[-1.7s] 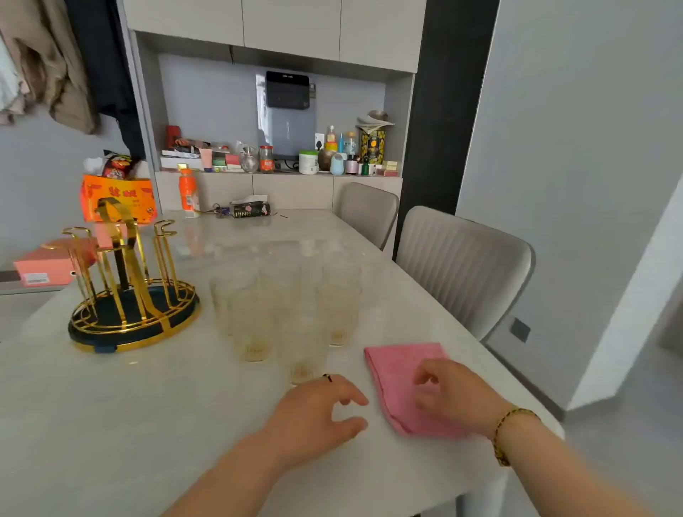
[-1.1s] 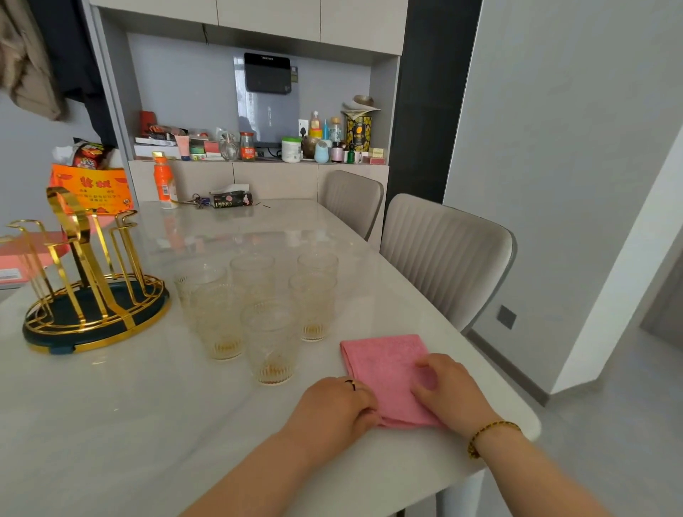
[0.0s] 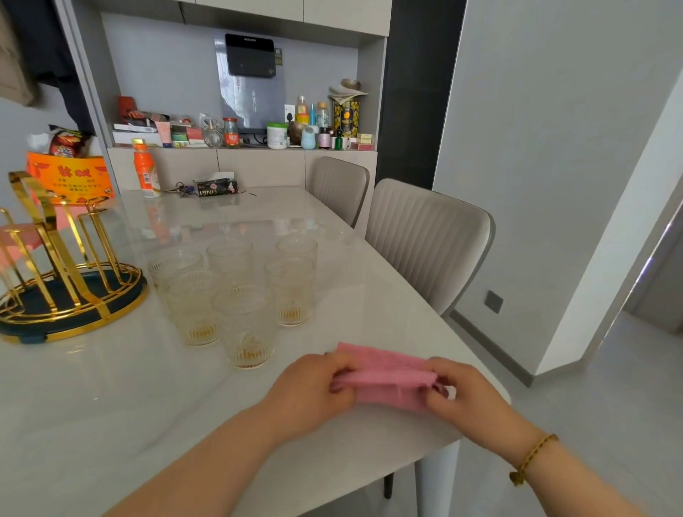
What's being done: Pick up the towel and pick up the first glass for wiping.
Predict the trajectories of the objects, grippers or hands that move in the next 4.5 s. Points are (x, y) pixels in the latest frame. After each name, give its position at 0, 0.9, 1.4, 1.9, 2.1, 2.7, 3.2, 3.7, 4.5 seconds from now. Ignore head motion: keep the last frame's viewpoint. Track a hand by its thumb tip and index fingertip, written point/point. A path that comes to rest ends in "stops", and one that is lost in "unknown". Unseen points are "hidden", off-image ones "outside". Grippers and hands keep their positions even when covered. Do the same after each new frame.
pink towel: (386, 378) (376, 401) (373, 405) (338, 355) (309, 355) (327, 334) (271, 319) (60, 300) (85, 342)
clear embossed drinking glass: (245, 326) (245, 326) (245, 326) (245, 326) (245, 326) (248, 321) (203, 315) (50, 319) (43, 324)
left hand: (353, 386)/(369, 378) (364, 423)/(365, 405) (377, 384)/(368, 360) (335, 327)/(333, 322) (293, 347)/(293, 341) (273, 348)/(223, 307) (231, 329)/(202, 307) (28, 342)/(107, 318) (50, 334)/(86, 320)
right hand: (413, 387)/(410, 394) (412, 391)/(401, 388) (386, 384)/(404, 370) (353, 329)/(323, 328) (323, 320)/(320, 312) (327, 308)/(332, 312) (263, 296)/(269, 291) (57, 302)/(19, 257) (60, 332)/(56, 316)

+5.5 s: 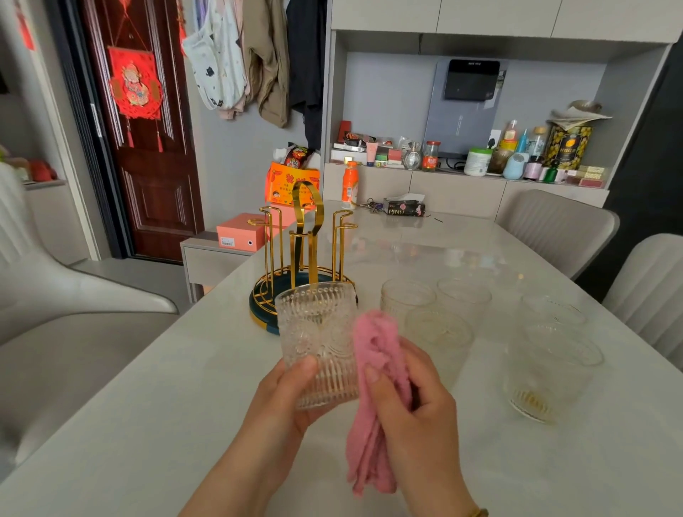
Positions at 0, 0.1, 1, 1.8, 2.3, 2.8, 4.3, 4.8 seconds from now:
pink towel: (377, 394) (360, 379) (380, 377) (387, 394) (392, 390) (396, 373) (375, 383) (395, 374)
clear embossed drinking glass: (319, 344) (322, 350) (338, 361) (330, 351) (335, 352) (348, 348) (328, 348) (341, 353)
left hand: (328, 370)/(342, 344) (339, 381)/(348, 353) (378, 400)/(370, 362) (342, 385)/(371, 346) (332, 378)/(364, 344) (348, 348)/(354, 349) (357, 377)/(359, 345) (361, 391)/(365, 354)
right hand: (351, 365)/(358, 337) (346, 388)/(346, 328) (363, 379)/(367, 329) (374, 353)/(374, 345) (376, 352)/(381, 337) (379, 374)/(380, 312) (362, 382)/(356, 328) (376, 366)/(366, 345)

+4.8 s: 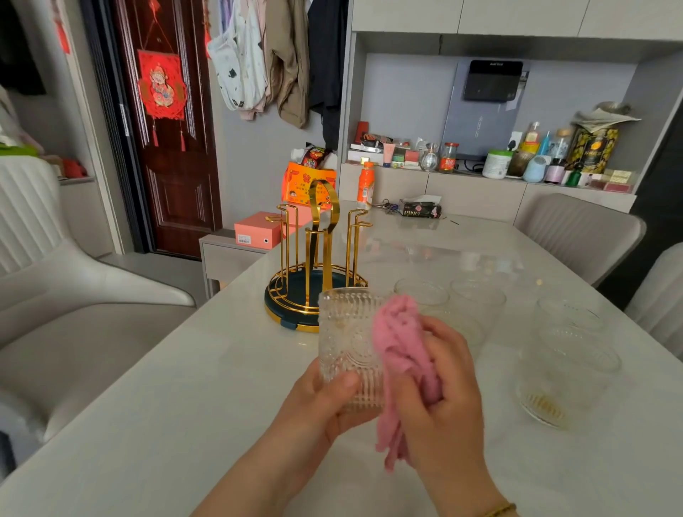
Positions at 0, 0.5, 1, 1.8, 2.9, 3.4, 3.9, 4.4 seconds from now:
pink towel: (403, 368) (407, 364) (407, 372) (360, 362) (369, 368) (394, 377) (386, 391) (397, 399)
clear embossed drinking glass: (351, 346) (356, 350) (355, 341) (328, 328) (334, 334) (340, 341) (331, 332) (341, 335)
left hand: (370, 382)/(375, 349) (372, 375)/(382, 354) (334, 356)/(373, 355) (356, 365)/(376, 344) (363, 366)/(370, 341) (352, 364)/(370, 340) (336, 357)/(371, 335) (332, 360)/(368, 327)
right hand: (385, 360)/(376, 338) (395, 358)/(382, 320) (396, 361)/(393, 318) (360, 379)/(347, 340) (359, 376)/(351, 336) (375, 374)/(373, 358) (372, 376)/(365, 350) (380, 349)/(385, 357)

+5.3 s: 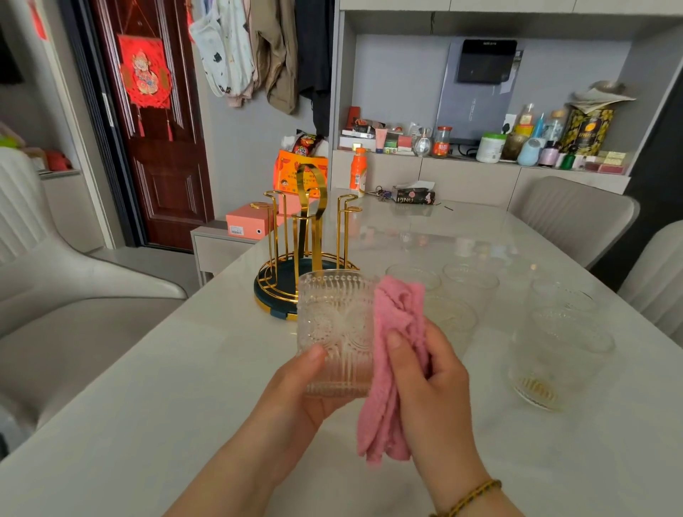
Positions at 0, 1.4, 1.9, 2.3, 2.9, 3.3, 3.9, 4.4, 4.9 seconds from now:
pink towel: (392, 365) (387, 372) (392, 354) (355, 360) (366, 377) (357, 361) (363, 363) (381, 389) (436, 338)
clear embossed drinking glass: (336, 333) (334, 331) (340, 335) (321, 319) (320, 318) (317, 321) (325, 325) (321, 329) (367, 359)
left hand: (335, 359)/(370, 335) (322, 345)/(354, 324) (348, 367)/(357, 335) (328, 341)/(348, 329) (296, 332)/(336, 317) (349, 359)/(361, 342) (357, 361)/(372, 348) (347, 356)/(362, 333) (385, 416)/(373, 350)
right hand: (378, 323)/(383, 309) (378, 341)/(373, 318) (380, 340)/(375, 296) (342, 367)/(331, 331) (353, 362)/(349, 323) (351, 364)/(337, 315) (357, 363)/(343, 327) (362, 354)/(369, 366) (426, 308)/(439, 282)

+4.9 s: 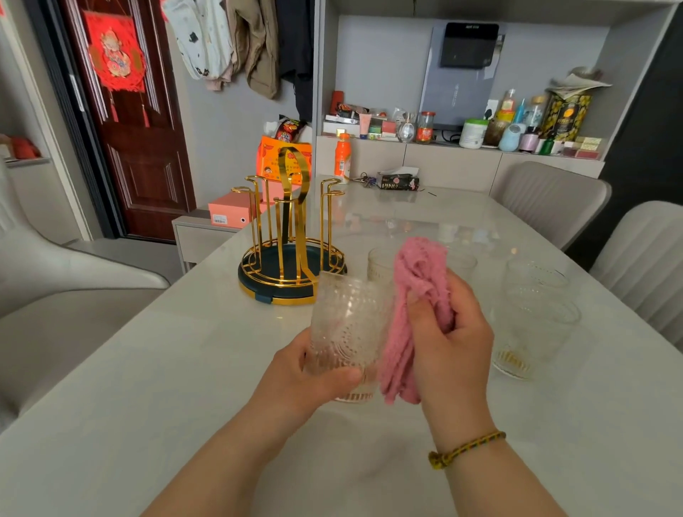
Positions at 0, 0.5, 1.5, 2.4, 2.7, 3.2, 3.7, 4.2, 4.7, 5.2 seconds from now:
pink towel: (414, 311) (455, 353) (412, 358) (369, 346) (379, 353) (372, 362) (369, 359) (375, 356) (373, 364) (379, 357)
clear embossed drinking glass: (349, 336) (370, 363) (390, 374) (356, 349) (366, 355) (357, 360) (356, 358) (362, 355) (364, 361) (369, 356)
left hand: (366, 387)/(356, 328) (379, 440)/(368, 329) (392, 471)/(391, 348) (335, 336)/(347, 314) (345, 323)/(354, 320) (323, 318)/(354, 342) (322, 319)/(342, 337) (349, 339)/(350, 328) (347, 350)/(348, 329) (344, 364)/(344, 307)
right hand: (404, 284)/(416, 258) (399, 339)/(392, 335) (426, 339)/(401, 321) (366, 362)/(377, 319) (373, 344)/(390, 326) (362, 372)/(381, 350) (360, 386)/(374, 349) (365, 395)/(381, 341) (386, 353)/(392, 349) (403, 319)/(380, 319)

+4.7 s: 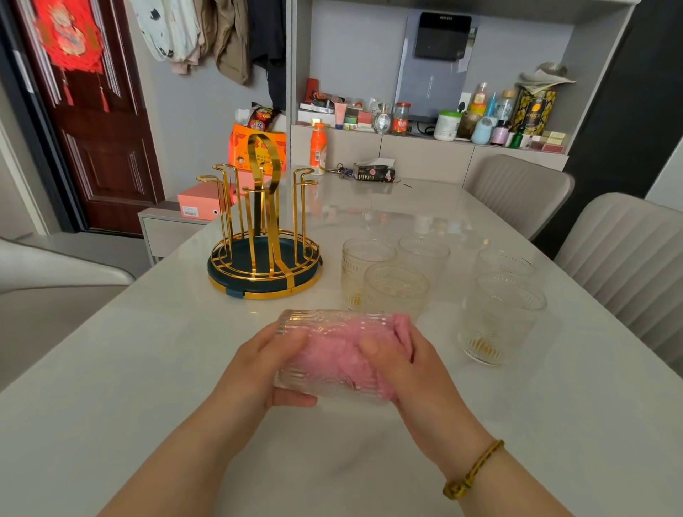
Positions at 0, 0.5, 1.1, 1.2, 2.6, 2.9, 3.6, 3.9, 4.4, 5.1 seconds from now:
pink towel: (347, 356) (353, 350) (338, 363) (340, 364) (354, 349) (344, 354) (402, 310) (372, 343) (394, 327) (330, 373)
clear embossed drinking glass: (337, 354) (342, 349) (322, 361) (324, 362) (334, 345) (331, 351) (280, 301) (257, 287) (312, 309) (272, 300)
left hand: (319, 343)/(321, 322) (316, 358)/(317, 300) (301, 323)/(319, 339) (302, 322)/(324, 341) (311, 346)/(332, 308) (314, 328)/(325, 312) (245, 294)/(263, 281) (225, 300)/(251, 254) (324, 348)/(298, 308) (329, 340)/(289, 283)
right hand: (359, 345)/(366, 341) (376, 310)/(354, 311) (362, 377)/(350, 353) (369, 384)/(343, 355) (375, 370)/(351, 340) (364, 375)/(348, 359) (408, 320)/(408, 299) (383, 339)/(382, 319) (393, 335)/(395, 312) (322, 365)/(320, 335)

